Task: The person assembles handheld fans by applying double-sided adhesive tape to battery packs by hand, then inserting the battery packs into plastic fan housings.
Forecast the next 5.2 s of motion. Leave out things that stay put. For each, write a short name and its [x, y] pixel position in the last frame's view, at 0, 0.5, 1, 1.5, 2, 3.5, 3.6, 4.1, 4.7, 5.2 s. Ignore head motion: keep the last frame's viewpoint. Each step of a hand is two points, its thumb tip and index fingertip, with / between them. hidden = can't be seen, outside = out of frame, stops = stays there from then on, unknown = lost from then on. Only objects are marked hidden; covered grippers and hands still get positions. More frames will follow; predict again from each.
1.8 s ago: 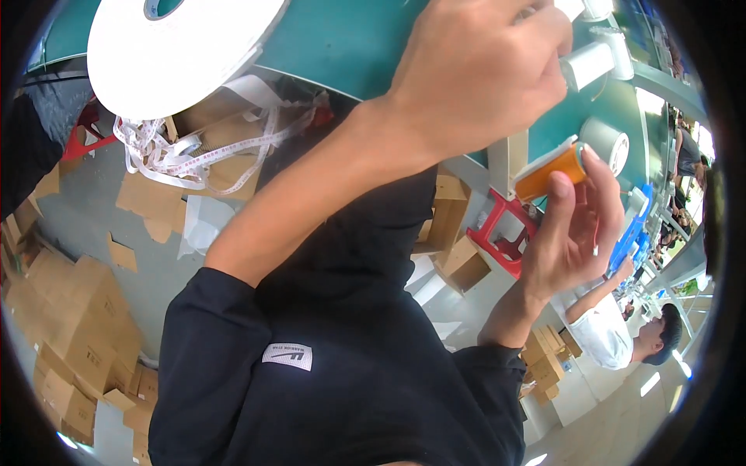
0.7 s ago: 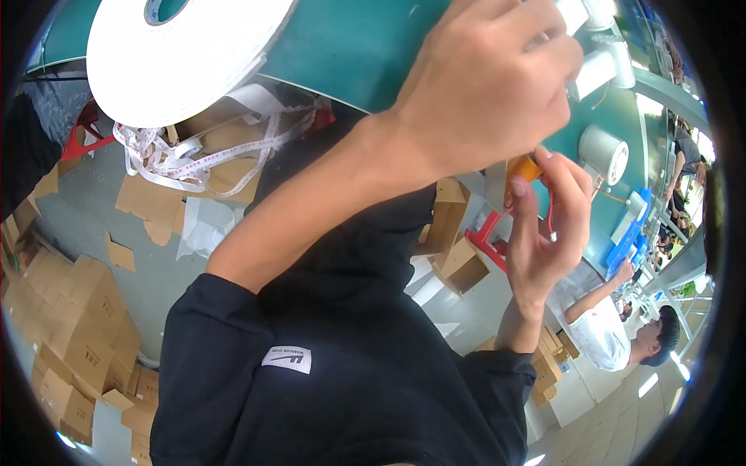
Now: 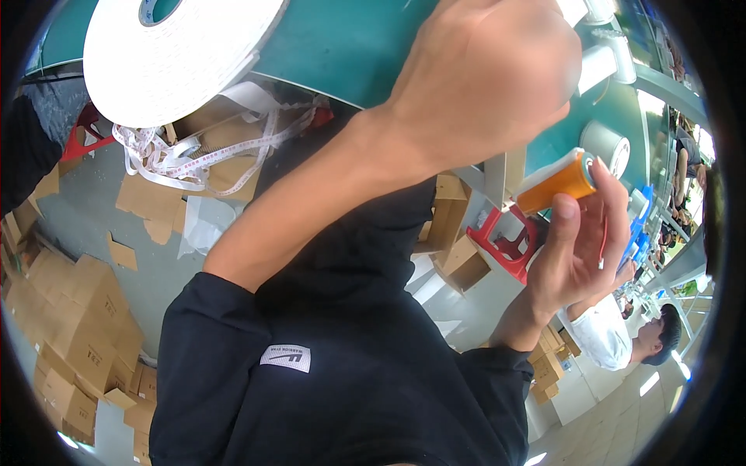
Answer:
orange battery pack with wires: [556, 186] [524, 167] [530, 171] [512, 176] [522, 176] [518, 181] [514, 180] [523, 192] [515, 183] [536, 201]
white plastic fan housing: [504, 172] [495, 174] [494, 178] [494, 183] [492, 183] [489, 188] stops
left hand: [544, 65]/[559, 60] [548, 70]/[562, 60] [546, 70]/[563, 62] [548, 77]/[566, 68] [552, 83]/[574, 78] [552, 98]/[577, 84] [551, 95]/[575, 81] [547, 94]/[573, 83] stops
right hand: [553, 196]/[596, 166] [519, 171]/[541, 137] [526, 180]/[557, 147] [525, 169]/[526, 140] [498, 192]/[531, 163] [501, 184]/[529, 155] [506, 181]/[528, 147] [500, 202]/[534, 176] [497, 194]/[517, 168] [527, 213]/[566, 191]

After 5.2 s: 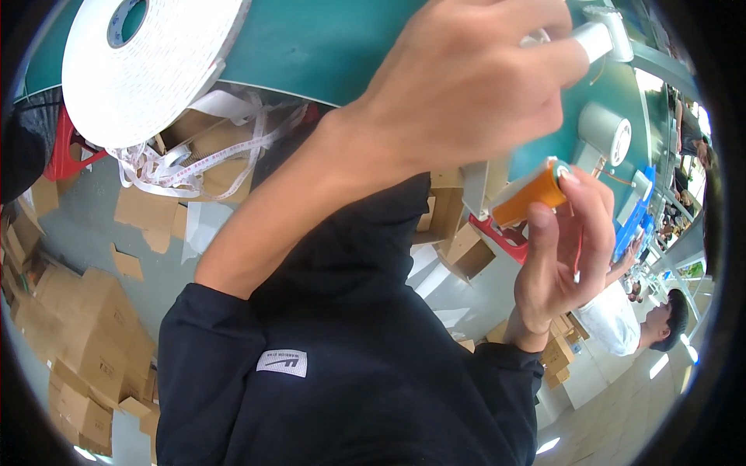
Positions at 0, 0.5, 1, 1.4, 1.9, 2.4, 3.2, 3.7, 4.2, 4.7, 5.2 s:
orange battery pack with wires: [528, 196] [513, 179] [491, 179] [478, 172] [544, 209] [598, 167] [618, 188] stops
white plastic fan housing: [477, 184] [482, 189] [478, 179] [474, 163] [574, 153] [610, 151] [624, 168] stops
white double-sided tape roll: [149, 58] [149, 58] [149, 58] [149, 58] [149, 58] [149, 58] [149, 58] [149, 58] [146, 21] [143, 77] [216, 116]
orange battery pack with wires: hidden hidden hidden hidden hidden hidden hidden [426, 232] [397, 223] [378, 303] [436, 255]
left hand: [534, 75]/[566, 62] [545, 88]/[564, 68] [539, 79]/[569, 75] [542, 62]/[569, 69] [513, 67]/[529, 27] unknown
right hand: [523, 205]/[564, 181] [503, 182]/[519, 153] [483, 206]/[501, 162] [459, 209]/[485, 132] [504, 232]/[565, 173] [575, 179]/[611, 148] [603, 216]/[631, 207] [436, 256]/[400, 156] [408, 237]/[395, 192] [377, 321]/[363, 289] [438, 272]/[436, 233]

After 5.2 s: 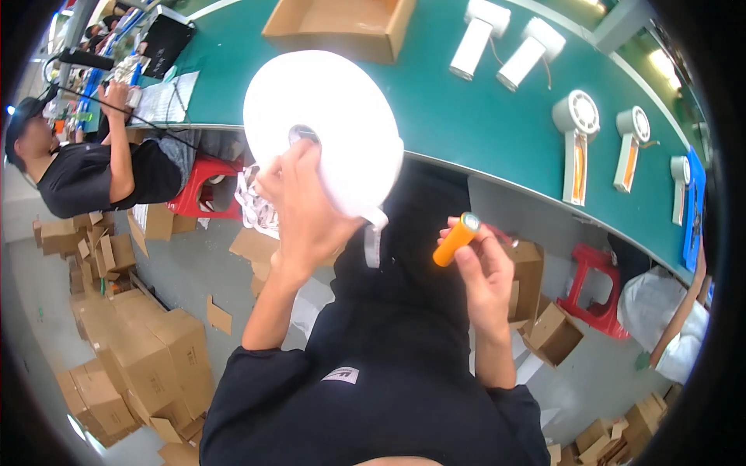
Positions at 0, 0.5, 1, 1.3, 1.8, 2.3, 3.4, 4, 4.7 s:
white double-sided tape roll: [323, 134] [369, 165] [369, 171] [377, 176] [388, 189] [397, 179] [402, 178] [395, 170] [416, 227]
orange battery pack with wires: [456, 239] [464, 234] [457, 230] [459, 229] [468, 223] [491, 228] [497, 230] [487, 252] [510, 264]
left hand: [365, 202]/[318, 143] [398, 236]/[370, 176] [396, 240]/[374, 188] [406, 254]/[385, 189] [421, 263]/[393, 196] [429, 255]/[402, 195] [438, 250]/[400, 181] [435, 248]/[390, 178] [418, 305]/[403, 241]
right hand: [457, 250]/[454, 223] [467, 242]/[477, 205] [457, 234]/[467, 200] [456, 232]/[462, 200] [463, 226]/[472, 199] [481, 234]/[494, 207] [487, 241]/[525, 223] [450, 265]/[471, 234] [494, 223]/[525, 221]

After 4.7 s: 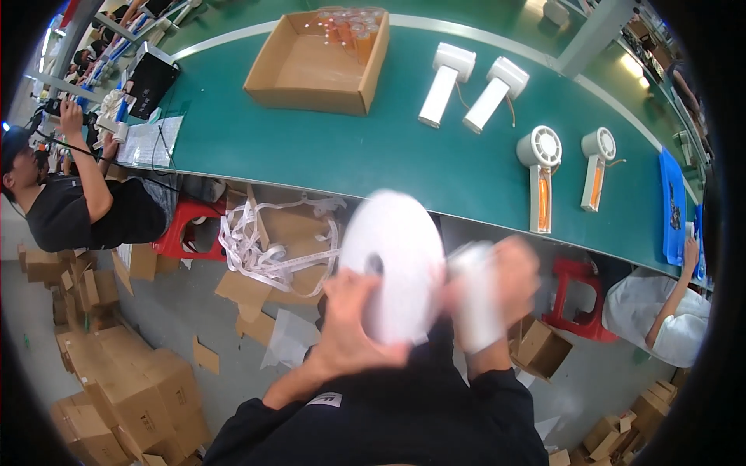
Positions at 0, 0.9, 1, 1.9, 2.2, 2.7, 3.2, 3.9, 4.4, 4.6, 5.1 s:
white double-sided tape roll: [390, 268] [269, 158] stops
orange battery pack with wires: [476, 296] [527, 273] [519, 285] [503, 280] [506, 251] [471, 180] [452, 185] [445, 188] [444, 197] stops
white plastic fan housing: [446, 82] [446, 82] [446, 82] [442, 132] [438, 161] [436, 169] stops
left hand: [398, 338]/[379, 282] [325, 155]/[322, 154] [384, 131]/[380, 124] [444, 107]/[430, 82] [435, 130]/[430, 112] [439, 131]/[437, 118] stops
right hand: [457, 263]/[488, 256] [556, 274]/[512, 273] [536, 295]/[509, 272] [509, 282]/[502, 264] [505, 256]/[511, 236] [466, 169]/[481, 148] [439, 178]/[454, 157] [436, 184]/[446, 166] [446, 179]/[442, 171] [446, 183]/[440, 171] [436, 202]/[448, 176]

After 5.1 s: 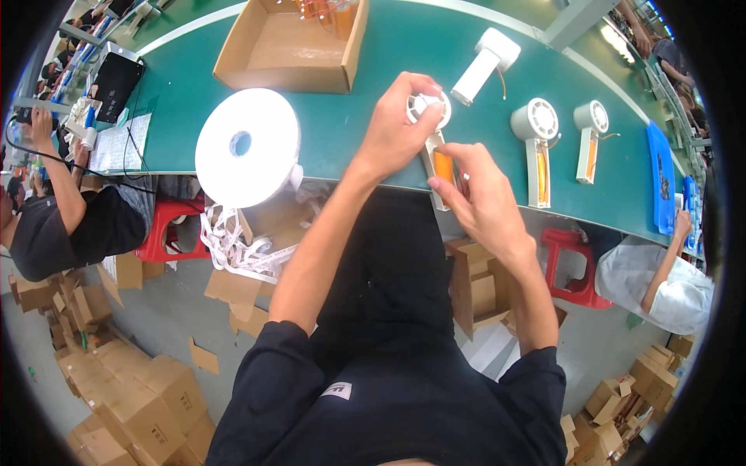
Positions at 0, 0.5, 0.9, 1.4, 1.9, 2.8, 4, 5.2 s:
orange battery pack with wires: [444, 172] [457, 195] [475, 173] [452, 176] [447, 178] [457, 179] [448, 184] [447, 183]
left hand: [436, 108]/[434, 94] [436, 105]/[432, 92] [439, 109]/[435, 96] [445, 110]/[441, 97] [445, 110]/[439, 95] [451, 111]/[445, 97] [450, 116]/[445, 100] [450, 118]/[443, 101]
right hand: [434, 181]/[446, 153] [441, 199]/[459, 189] [475, 174]/[494, 147] [448, 171]/[453, 146] [441, 174]/[447, 151] [452, 179]/[460, 152] [451, 179]/[451, 163] [445, 177]/[445, 154]

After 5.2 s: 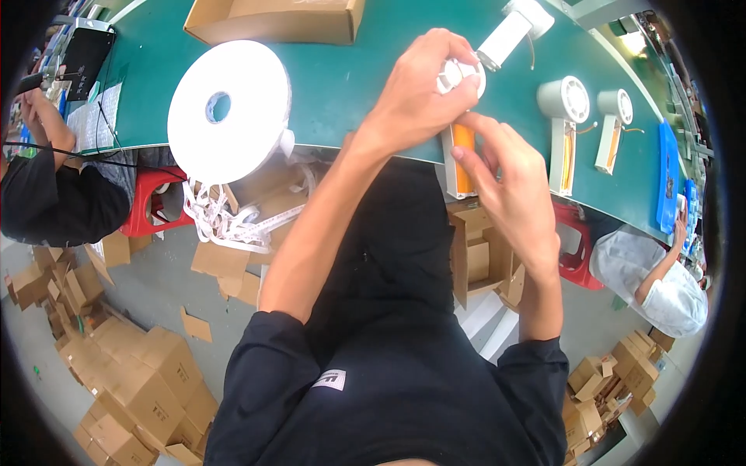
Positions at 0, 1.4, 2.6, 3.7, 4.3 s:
right hand: [463, 150]/[464, 123] [464, 154]/[465, 128] [478, 149]/[480, 114] [475, 165]/[477, 138] [481, 148]/[481, 119]

